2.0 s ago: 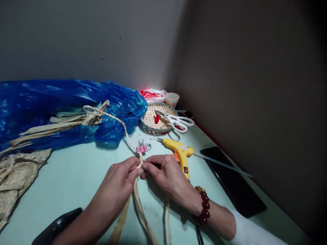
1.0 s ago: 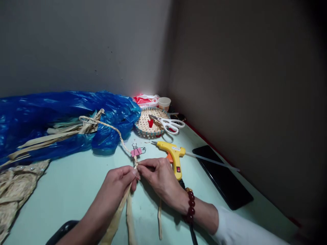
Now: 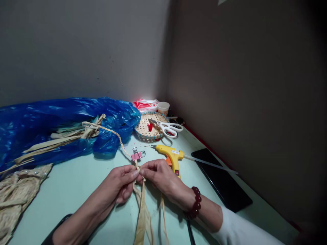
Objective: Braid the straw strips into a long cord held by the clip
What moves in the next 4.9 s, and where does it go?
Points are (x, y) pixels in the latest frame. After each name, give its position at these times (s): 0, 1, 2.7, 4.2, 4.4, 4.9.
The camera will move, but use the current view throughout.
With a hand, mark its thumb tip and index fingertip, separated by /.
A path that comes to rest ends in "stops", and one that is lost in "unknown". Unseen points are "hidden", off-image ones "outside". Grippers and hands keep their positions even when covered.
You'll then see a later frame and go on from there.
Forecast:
left hand: (140, 169)/(139, 178) (141, 174)/(133, 185) (134, 176)/(133, 191) (142, 176)/(139, 184) (142, 176)/(140, 186) (140, 180)/(134, 189)
right hand: (140, 171)/(136, 182) (141, 185)/(141, 189) (141, 176)/(142, 183) (141, 176)/(140, 183) (143, 176)/(141, 186) (149, 184)/(147, 186)

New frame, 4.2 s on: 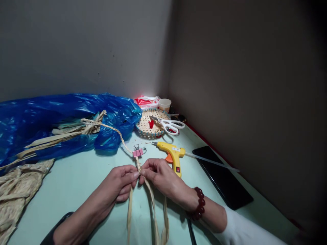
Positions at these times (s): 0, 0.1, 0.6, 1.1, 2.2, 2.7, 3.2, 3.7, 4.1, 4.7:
left hand: (143, 172)/(140, 180) (143, 172)/(140, 182) (141, 176)/(135, 184) (142, 175)/(135, 186) (141, 177)/(139, 186) (138, 175)/(133, 191) (141, 191)/(145, 195) (144, 176)/(142, 181) (142, 177)/(136, 188) (142, 180)/(138, 187)
right hand: (141, 172)/(141, 179) (144, 172)/(141, 182) (149, 180)/(147, 182) (144, 179)/(144, 183) (139, 172)/(141, 184) (142, 173)/(142, 186) (139, 177)/(149, 186) (144, 174)/(139, 187) (144, 178)/(144, 184) (148, 191)/(145, 192)

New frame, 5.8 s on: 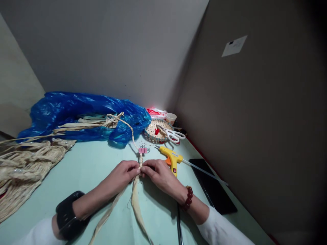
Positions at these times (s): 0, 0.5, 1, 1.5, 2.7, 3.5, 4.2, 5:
left hand: (143, 170)/(138, 177) (140, 168)/(138, 180) (145, 179)/(147, 186) (145, 169)/(142, 176) (144, 169)/(138, 175) (141, 174)/(141, 188) (144, 168)/(140, 174) (142, 173)/(134, 182)
right hand: (143, 168)/(144, 178) (146, 171)/(151, 179) (144, 170)/(145, 178) (143, 168)/(139, 178) (142, 174)/(142, 176) (144, 171)/(144, 182) (143, 170)/(141, 182) (142, 179)/(142, 188)

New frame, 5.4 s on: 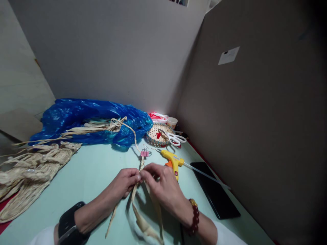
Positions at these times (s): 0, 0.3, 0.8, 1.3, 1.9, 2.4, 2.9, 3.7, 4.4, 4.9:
left hand: (145, 176)/(139, 181) (145, 177)/(139, 185) (141, 175)/(140, 186) (145, 188)/(147, 192) (148, 173)/(142, 175) (147, 179)/(141, 183) (146, 175)/(142, 182) (144, 177)/(141, 183) (143, 186)/(138, 199) (143, 175)/(142, 179)
right hand: (142, 175)/(141, 181) (143, 179)/(143, 182) (144, 175)/(149, 186) (143, 174)/(149, 184) (143, 173)/(141, 184) (148, 178)/(149, 187) (141, 202)/(136, 200) (146, 179)/(142, 184) (145, 177)/(147, 190) (142, 174)/(141, 183)

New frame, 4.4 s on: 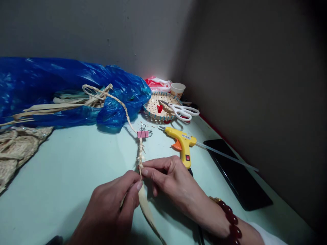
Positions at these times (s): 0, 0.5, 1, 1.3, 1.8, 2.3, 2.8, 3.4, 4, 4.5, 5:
braided straw cord with loose strips: (140, 160) (140, 159) (139, 164) (140, 164) (138, 166) stops
left hand: (142, 182)/(137, 200) (141, 169)/(140, 172) (141, 177)/(140, 184) (143, 171)/(136, 184) (142, 174)/(136, 190) (143, 177)/(140, 188) (135, 181)/(133, 200) (145, 199)/(146, 210) (143, 175)/(138, 180) (143, 177)/(134, 187) (143, 178)/(133, 192)
right hand: (144, 170)/(148, 191) (139, 170)/(137, 185) (141, 174)/(141, 191) (143, 175)/(146, 190) (142, 186)/(147, 202) (138, 182)/(140, 183) (140, 175)/(144, 195) (133, 179)/(136, 193) (141, 180)/(145, 203) (149, 183)/(152, 196) (136, 212)/(133, 204)

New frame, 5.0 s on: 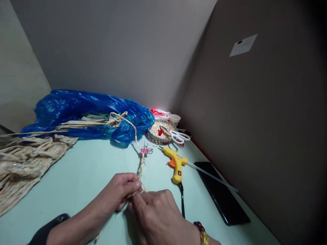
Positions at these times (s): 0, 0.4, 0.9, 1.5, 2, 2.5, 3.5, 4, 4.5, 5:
braided straw cord with loose strips: (141, 171) (134, 172) (132, 172) (135, 177) (139, 172) (140, 172) (138, 177) (138, 177) (137, 177) (139, 175)
left hand: (145, 180)/(137, 192) (133, 182)/(127, 180) (132, 178)/(122, 178) (140, 190)/(130, 191) (139, 187)/(134, 199) (136, 194)/(138, 206) (139, 184)/(132, 190) (141, 183)/(129, 196) (142, 186)/(138, 197) (137, 190)/(134, 208)
right hand: (137, 209)/(134, 205) (150, 177)/(145, 175) unknown

